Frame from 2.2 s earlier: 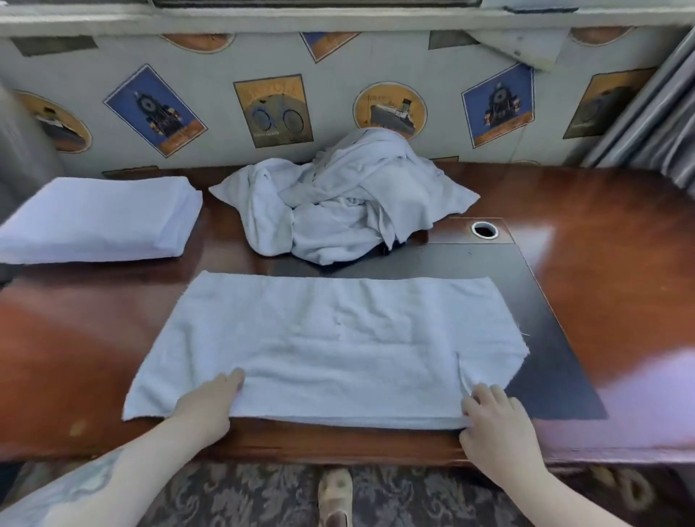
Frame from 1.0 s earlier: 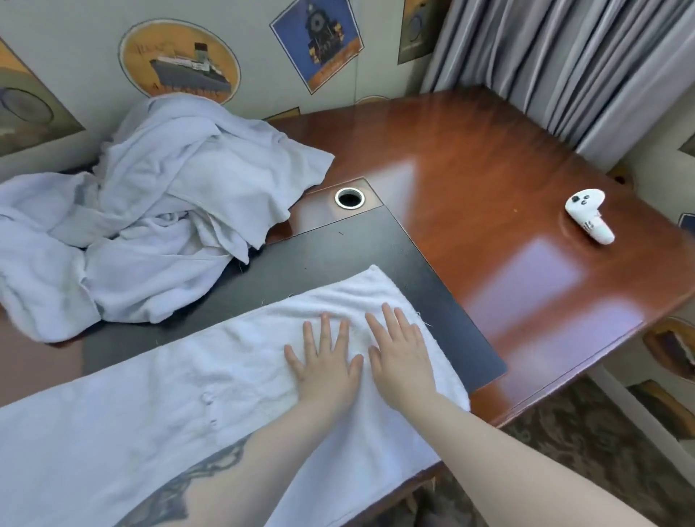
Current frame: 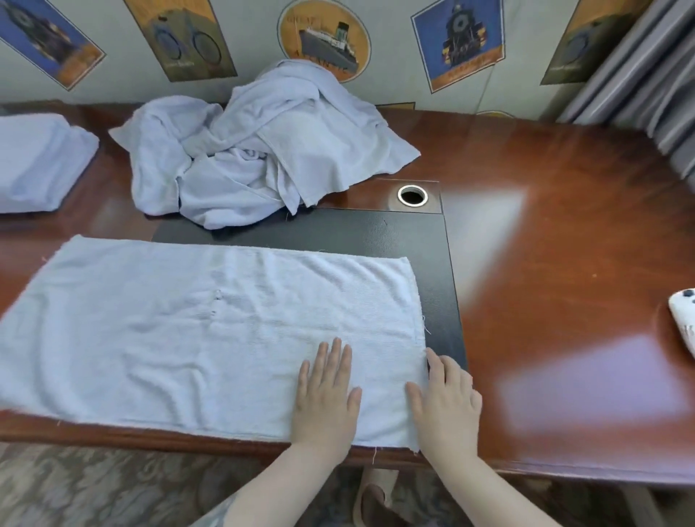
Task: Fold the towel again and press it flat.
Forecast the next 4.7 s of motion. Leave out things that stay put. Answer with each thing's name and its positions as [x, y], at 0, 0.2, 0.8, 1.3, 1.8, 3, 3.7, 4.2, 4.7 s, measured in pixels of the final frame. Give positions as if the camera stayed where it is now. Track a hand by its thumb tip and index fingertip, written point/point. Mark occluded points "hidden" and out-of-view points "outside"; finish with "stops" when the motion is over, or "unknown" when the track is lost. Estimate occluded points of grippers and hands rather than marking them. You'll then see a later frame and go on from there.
small white towel: [223, 331] [223, 331] [223, 331] [223, 331] [223, 331] [223, 331] [290, 355] [202, 333] [129, 319]
left hand: [354, 378]/[339, 339] [339, 406]/[318, 366] [226, 389]/[201, 355] [112, 355]/[74, 330] outside [263, 340]/[286, 300] [391, 289]/[416, 303] [287, 246]/[296, 255] [57, 216]/[64, 212]
right hand: [413, 389]/[433, 357] [360, 396]/[370, 354] [247, 389]/[255, 347] [139, 351]/[143, 313] [28, 350]/[62, 323] [289, 380]/[337, 373] [392, 427]/[393, 423] [250, 367]/[248, 371] outside

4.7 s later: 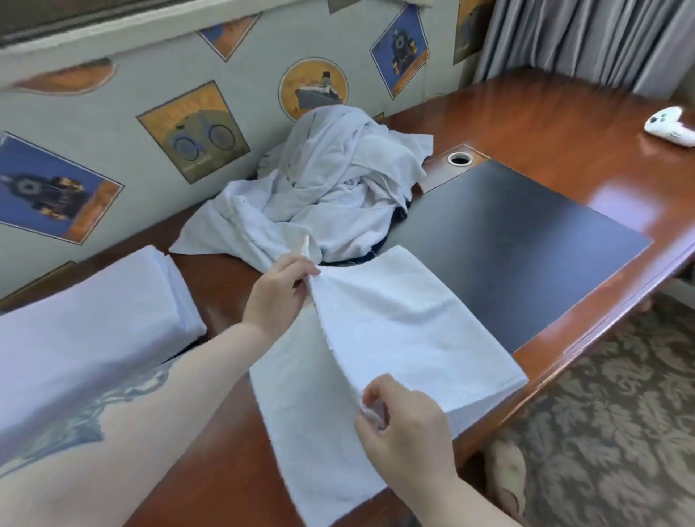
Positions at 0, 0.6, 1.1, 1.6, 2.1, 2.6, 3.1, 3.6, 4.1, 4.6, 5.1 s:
small white towel: [396, 342] [363, 365] [345, 387] [346, 393] [337, 396] [335, 389] stops
left hand: [300, 287]/[313, 275] [230, 364]/[244, 360] [203, 422]/[218, 414] [207, 371]/[194, 375] [191, 388]/[186, 368] [315, 424]/[297, 382] [336, 375]/[309, 349] [303, 358]/[269, 342] [283, 333]/[259, 315] [263, 342]/[241, 325] [328, 401]/[301, 379]
right hand: [365, 421]/[370, 412] outside/[304, 508] outside outside outside [365, 454]/[375, 433] [349, 381]/[336, 348] [344, 314]/[341, 286] [342, 296]/[337, 270] [354, 291]/[357, 263] [364, 382]/[352, 353]

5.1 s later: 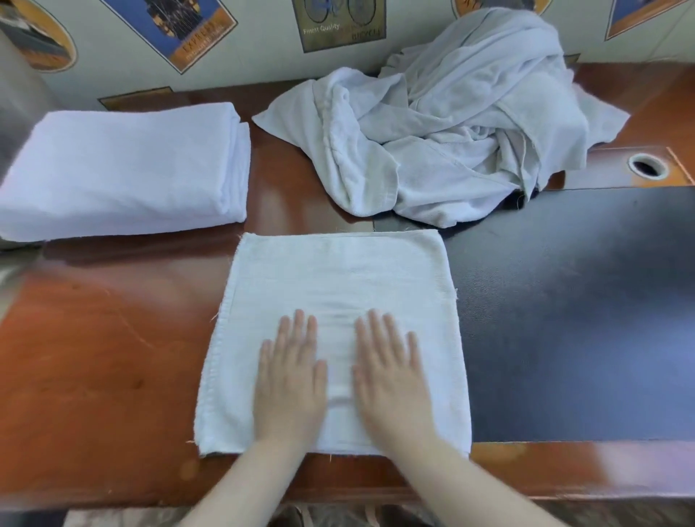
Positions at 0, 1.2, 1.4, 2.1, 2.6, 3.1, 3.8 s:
small white towel: [339, 331] [319, 396] [315, 384] [330, 333] [336, 331] [335, 315] [330, 324]
left hand: [317, 359]/[304, 321] [217, 514]/[218, 503] [221, 465]/[226, 459] [248, 277]/[239, 269] [241, 278]/[244, 278] [299, 279]/[306, 263] [234, 339]/[204, 317]
right hand: [363, 363]/[368, 325] outside/[394, 517] [392, 505]/[397, 510] [435, 292]/[446, 289] [446, 276]/[448, 289] [385, 289]/[386, 268] [430, 342]/[468, 336]

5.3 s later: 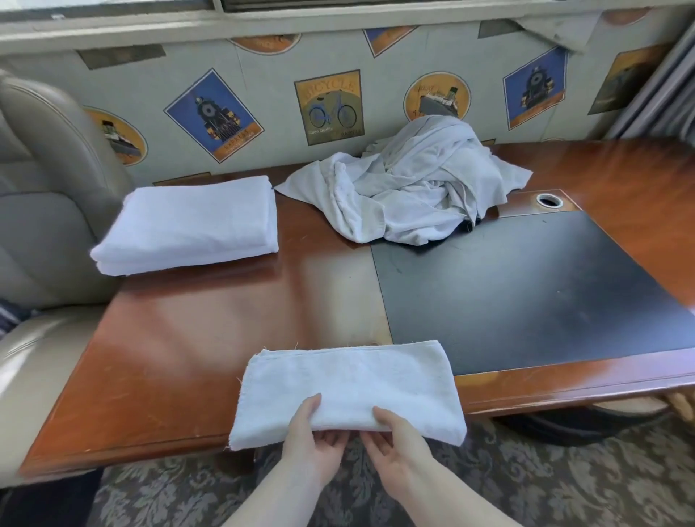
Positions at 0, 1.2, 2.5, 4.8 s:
small white towel: [347, 391] [149, 157] [188, 209] [188, 209]
large white towel: [380, 185] [380, 185] [380, 185] [363, 221]
left hand: [330, 396]/[331, 399] [110, 157]/[126, 159] [165, 219]/[151, 202] [367, 286]/[368, 285]
right hand: [368, 414]/[373, 412] [192, 149]/[199, 155] [209, 217]/[219, 197] [400, 307]/[396, 307]

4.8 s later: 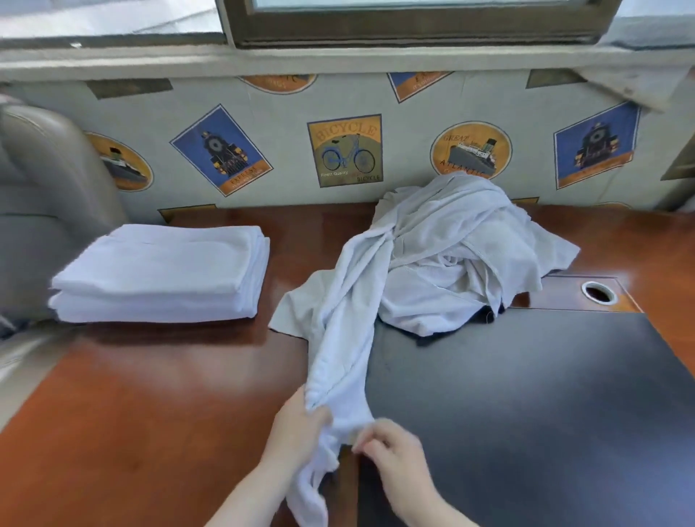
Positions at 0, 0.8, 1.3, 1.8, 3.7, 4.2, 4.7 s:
large white towel: [353, 299] [380, 410] [363, 421] [331, 451] [288, 393] [373, 362] [432, 340]
left hand: [326, 414]/[332, 405] [185, 511]/[169, 476] unknown
right hand: [371, 440]/[363, 444] outside outside [504, 461]/[436, 442] unknown

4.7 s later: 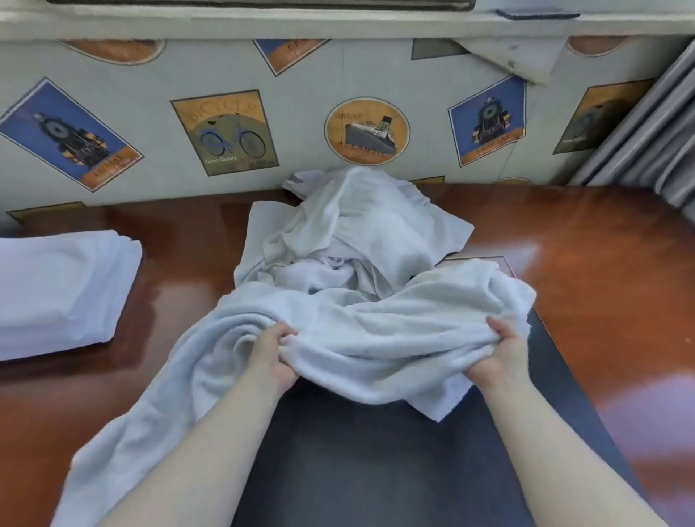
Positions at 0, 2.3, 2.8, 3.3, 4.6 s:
large white towel: [331, 337] hidden hidden [204, 402] [342, 368]

